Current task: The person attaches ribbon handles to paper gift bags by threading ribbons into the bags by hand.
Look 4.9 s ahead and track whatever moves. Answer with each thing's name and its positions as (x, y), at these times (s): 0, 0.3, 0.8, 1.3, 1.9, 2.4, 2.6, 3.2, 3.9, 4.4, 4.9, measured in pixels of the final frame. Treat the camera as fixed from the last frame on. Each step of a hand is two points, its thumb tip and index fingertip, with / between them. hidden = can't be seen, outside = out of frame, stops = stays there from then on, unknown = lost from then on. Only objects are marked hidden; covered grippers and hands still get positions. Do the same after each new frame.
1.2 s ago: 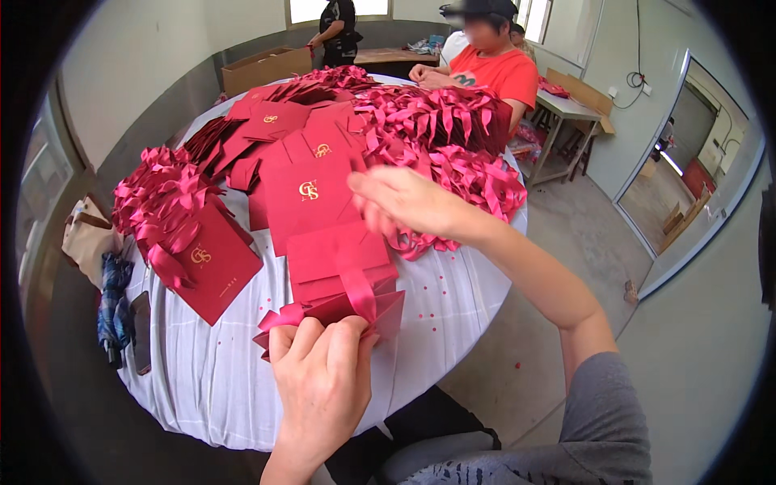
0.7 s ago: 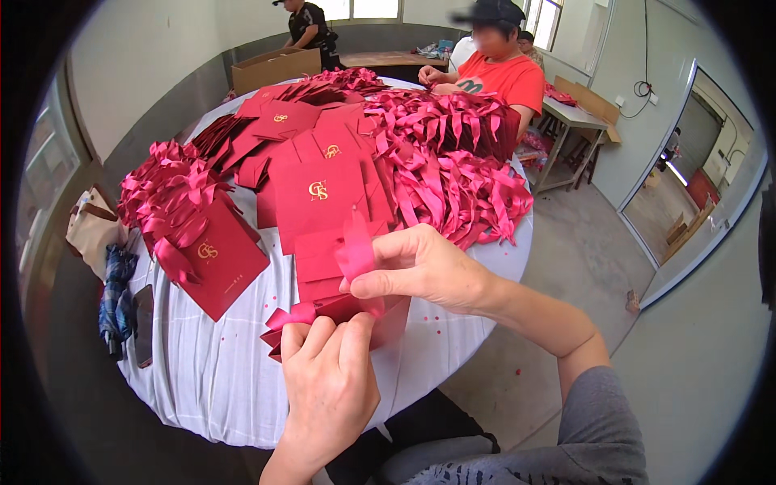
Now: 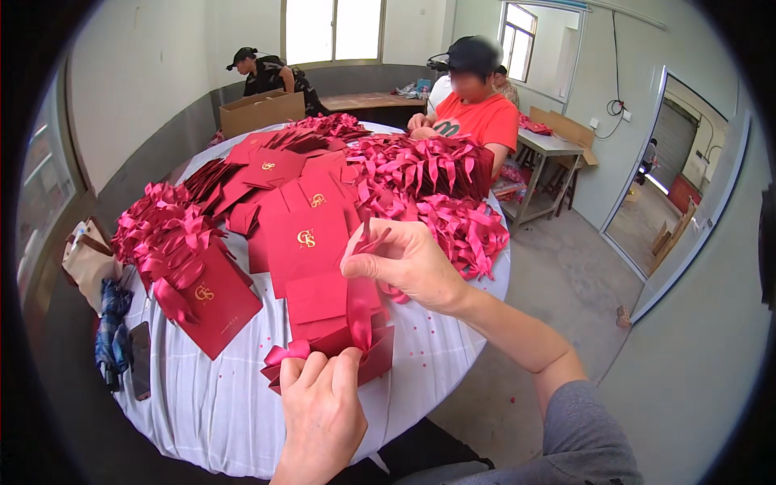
red gift bag with pink ribbon handles: (339, 349) (341, 351) (337, 350) (353, 395) (359, 400) (360, 407) (359, 408) (358, 412) (358, 414) (358, 416) (265, 370)
left hand: (345, 375)/(355, 358) (346, 374)/(355, 358) (344, 370)/(343, 339) (277, 367)/(286, 381) (306, 339)/(293, 361) (306, 347)/(301, 357) (299, 345)/(295, 347) (279, 335)/(272, 332) (297, 361)/(305, 376) (282, 356)/(284, 344) (157, 314)/(159, 282)
right hand: (346, 265)/(347, 264) (345, 257)/(348, 258) (353, 315)/(336, 325) (346, 318)/(341, 341) (343, 330)/(343, 342) (341, 339)/(343, 350) (341, 341)/(343, 351) (338, 351)/(361, 360) (339, 348)/(339, 354) (339, 354)/(344, 358) (247, 302)/(250, 305)

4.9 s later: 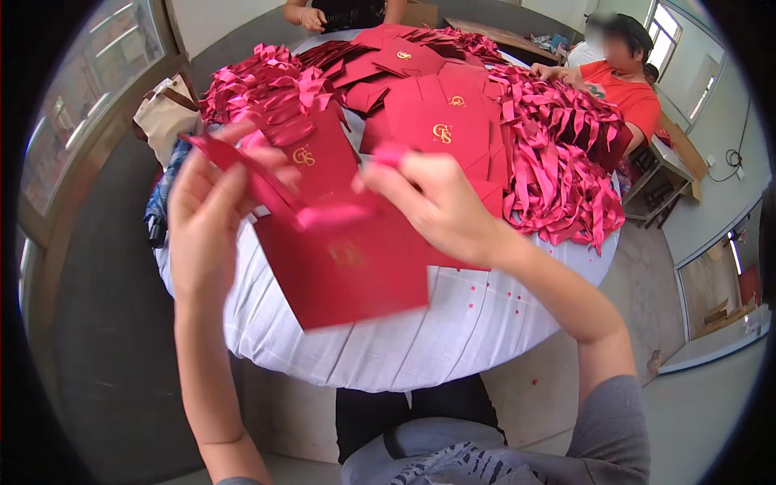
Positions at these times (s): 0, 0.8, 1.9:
red gift bag with pink ribbon handles: (348, 262) (302, 192) (302, 192)
flat red gift bag without handles: (440, 143) (440, 143) (442, 112)
left hand: (233, 163)/(247, 129) (376, 176)/(374, 159) (384, 138)/(375, 128)
right hand: (363, 174)/(360, 180) (486, 159)/(490, 162) (478, 160)/(495, 157)

